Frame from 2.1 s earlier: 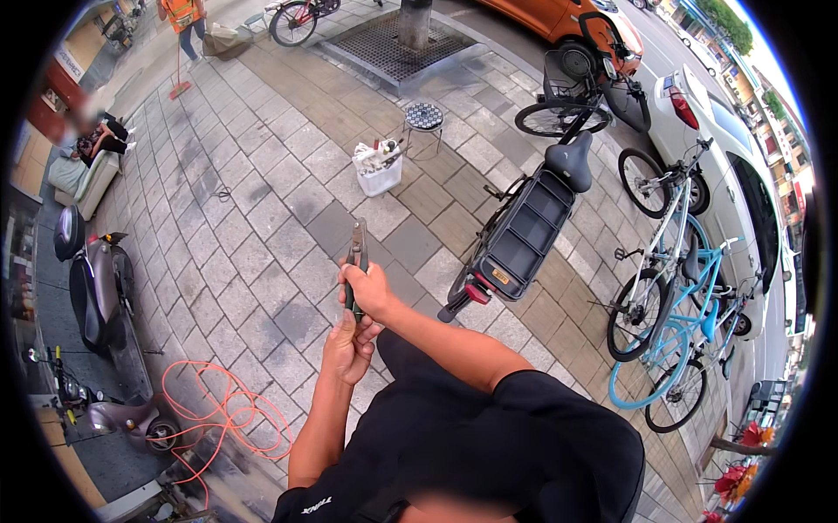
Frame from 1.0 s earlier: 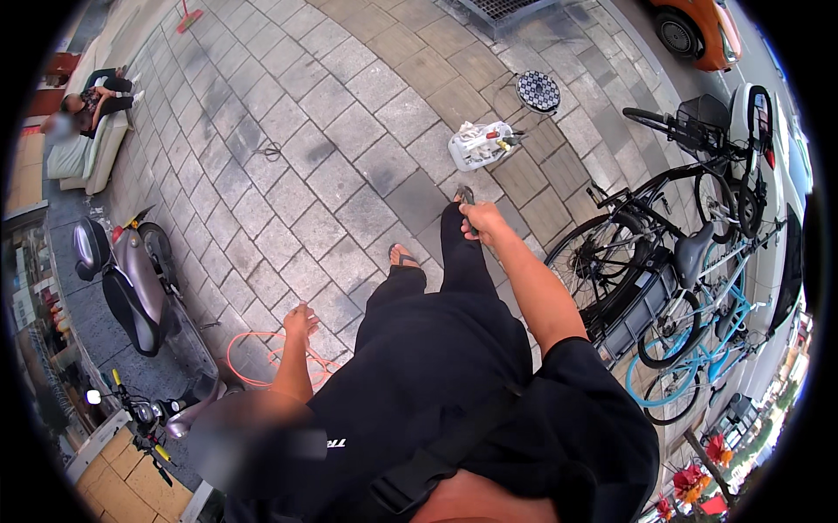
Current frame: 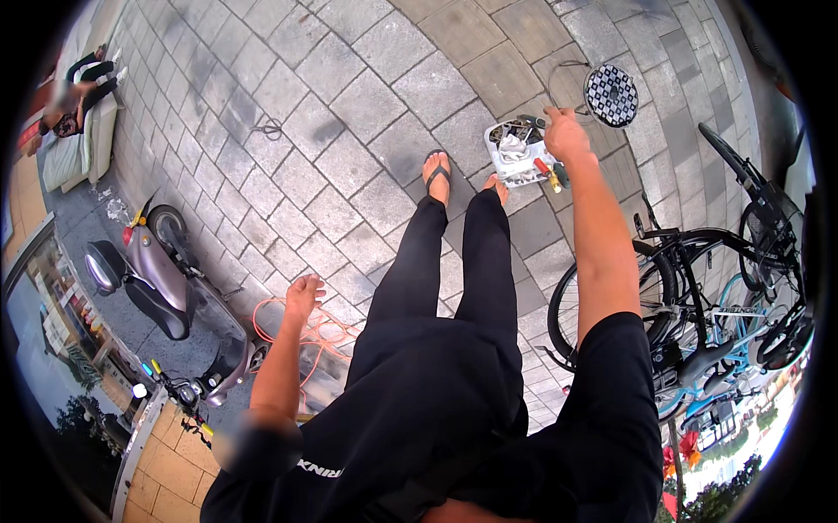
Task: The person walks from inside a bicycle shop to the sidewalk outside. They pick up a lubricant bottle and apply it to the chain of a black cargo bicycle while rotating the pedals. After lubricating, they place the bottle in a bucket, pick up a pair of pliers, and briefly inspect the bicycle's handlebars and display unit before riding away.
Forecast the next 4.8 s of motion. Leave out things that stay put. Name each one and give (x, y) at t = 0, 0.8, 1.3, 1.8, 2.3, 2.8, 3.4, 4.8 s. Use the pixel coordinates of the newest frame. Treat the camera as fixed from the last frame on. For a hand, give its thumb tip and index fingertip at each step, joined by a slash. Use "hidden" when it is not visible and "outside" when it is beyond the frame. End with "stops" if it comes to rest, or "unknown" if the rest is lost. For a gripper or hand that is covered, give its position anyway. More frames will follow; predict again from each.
black cargo bicycle with basket and rear rack: (681, 272) (681, 272) (681, 272) (683, 270) (685, 268) (704, 271) (696, 270) (713, 259)
left hand: (315, 274)/(320, 278) (345, 182)/(344, 185) (546, 153)/(525, 135) (745, 346)/(753, 331) (744, 345)/(759, 334) (797, 289)/(805, 255) unknown
right hand: (548, 126)/(547, 111) (588, 303)/(596, 296) (647, 381)/(647, 376) (632, 369)/(635, 370) (625, 370)/(626, 372) (619, 373)/(622, 375) (622, 373)/(623, 372) (687, 353)/(682, 354)

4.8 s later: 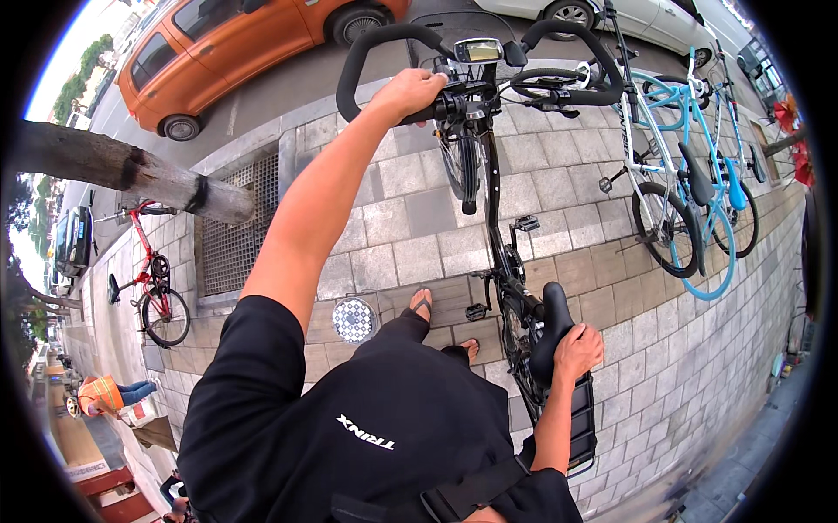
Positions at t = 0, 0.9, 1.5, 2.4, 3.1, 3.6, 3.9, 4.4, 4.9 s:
black cargo bicycle with basket and rear rack: (500, 255) (498, 238) (498, 242) (501, 247) (500, 250) (497, 242) stops
left hand: (443, 79)/(437, 93) (468, 45)/(463, 46) (466, 47)/(462, 48) (456, 47)/(456, 46) (464, 50)/(459, 49) (457, 54)/(455, 49) stops

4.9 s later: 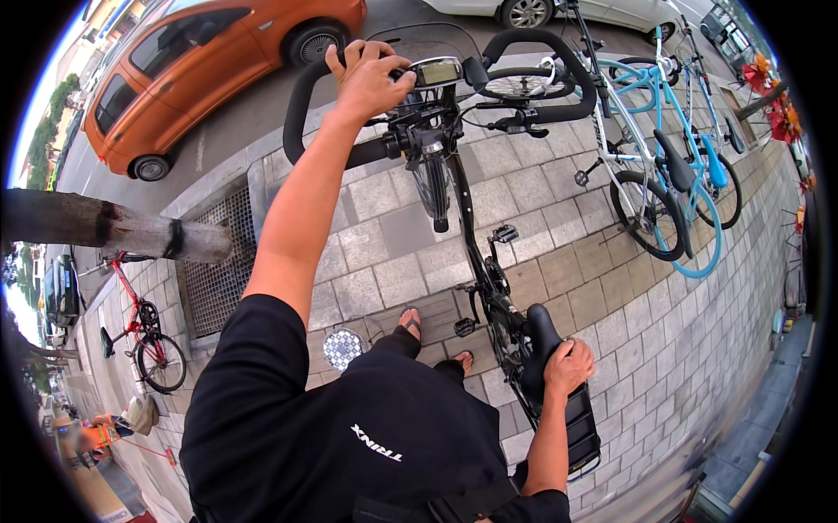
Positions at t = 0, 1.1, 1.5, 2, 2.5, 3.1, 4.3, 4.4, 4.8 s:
black cargo bicycle with basket and rear rack: (475, 258) (488, 286) (492, 289) (467, 249) (425, 191) (420, 169) (461, 221) (468, 239) (486, 288)
left hand: (411, 79)/(406, 67) (365, 143)/(362, 119) (370, 148)/(367, 117) (362, 109)/(356, 105) (345, 75)/(343, 73) (339, 60)/(337, 61) (293, 147)/(295, 134) (278, 175)/(280, 161) (262, 226)/(269, 209)
right hand: (571, 343)/(575, 341) (583, 344)/(587, 342) (585, 344)/(583, 345) (578, 302)/(579, 305) (556, 238)/(560, 250) (543, 213)/(547, 225) (524, 331)/(532, 329) (510, 356)/(520, 353) (503, 406)/(516, 402)

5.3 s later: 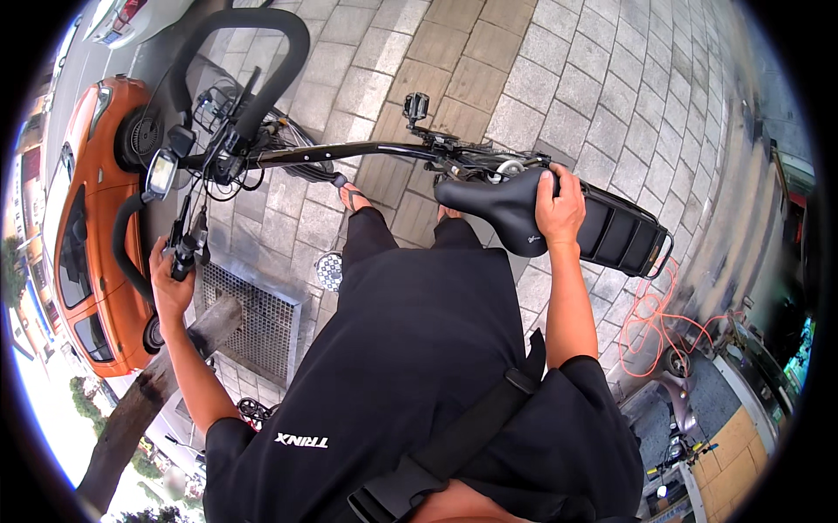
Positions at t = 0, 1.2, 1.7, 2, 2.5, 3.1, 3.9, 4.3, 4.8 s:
black cargo bicycle with basket and rear rack: (390, 150) (608, 256) (652, 262) (648, 261) (699, 298) (711, 275) (698, 290) (684, 311) (686, 316)
left hand: (187, 267)/(181, 254) (470, 395)/(461, 393) (586, 380)/(576, 378) (626, 358)/(618, 351) (663, 344)/(654, 343) (681, 329)/(673, 332) (675, 343)/(666, 346) (666, 357)/(656, 358) (654, 365)/(642, 363)
right hand: (550, 176)/(555, 167) (687, 187)/(681, 185) (712, 167)/(708, 166) (718, 165)/(718, 158) (696, 173)/(693, 162) (699, 143)/(692, 134) (683, 192)/(681, 188) (684, 208)/(685, 207) (674, 225)/(674, 224)

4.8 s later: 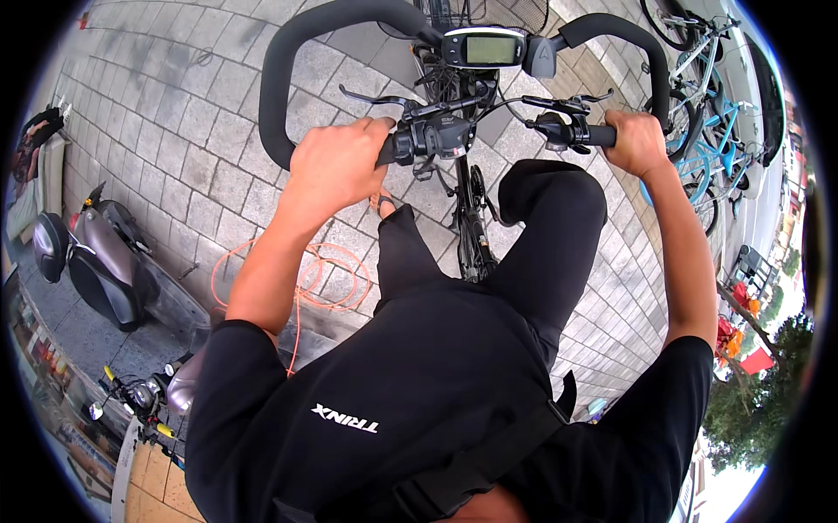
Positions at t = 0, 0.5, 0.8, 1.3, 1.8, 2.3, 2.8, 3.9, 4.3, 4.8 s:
black cargo bicycle with basket and rear rack: (467, 209) (458, 188) (491, 183) (483, 213) (479, 210) (480, 200) (483, 194) (497, 201) (495, 212) (480, 192)
left hand: (371, 162)/(385, 127) (366, 140)/(373, 109) (386, 138)/(390, 107) (393, 136)/(397, 122) (412, 139)/(411, 127) (415, 137)/(413, 124) (421, 141)/(417, 129) (429, 150)/(422, 138) (438, 173)/(424, 151) (439, 183)/(420, 177)
right hand: (611, 136)/(615, 131) (608, 99)/(613, 94) (609, 89)/(612, 84) (604, 91)/(609, 86) (610, 70)/(613, 64) (606, 53)/(610, 48) (609, 58)/(610, 51) (612, 48)/(607, 41) (589, 9)/(586, 7) outside

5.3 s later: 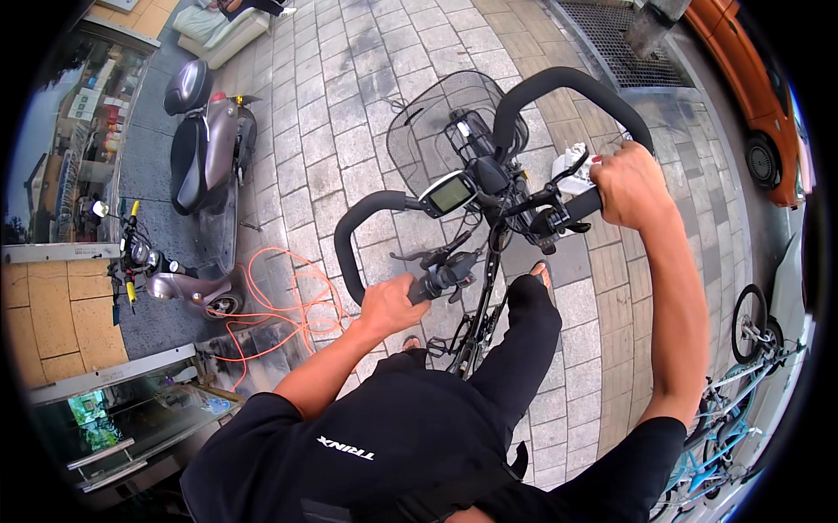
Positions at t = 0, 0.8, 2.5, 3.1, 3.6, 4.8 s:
black cargo bicycle with basket and rear rack: (482, 311) (443, 75) outside outside outside outside
left hand: (425, 301)/(410, 291) (343, 84)/(333, 81) outside outside outside outside
right hand: (612, 193)/(614, 193) (487, 0)/(488, 1) outside outside outside outside

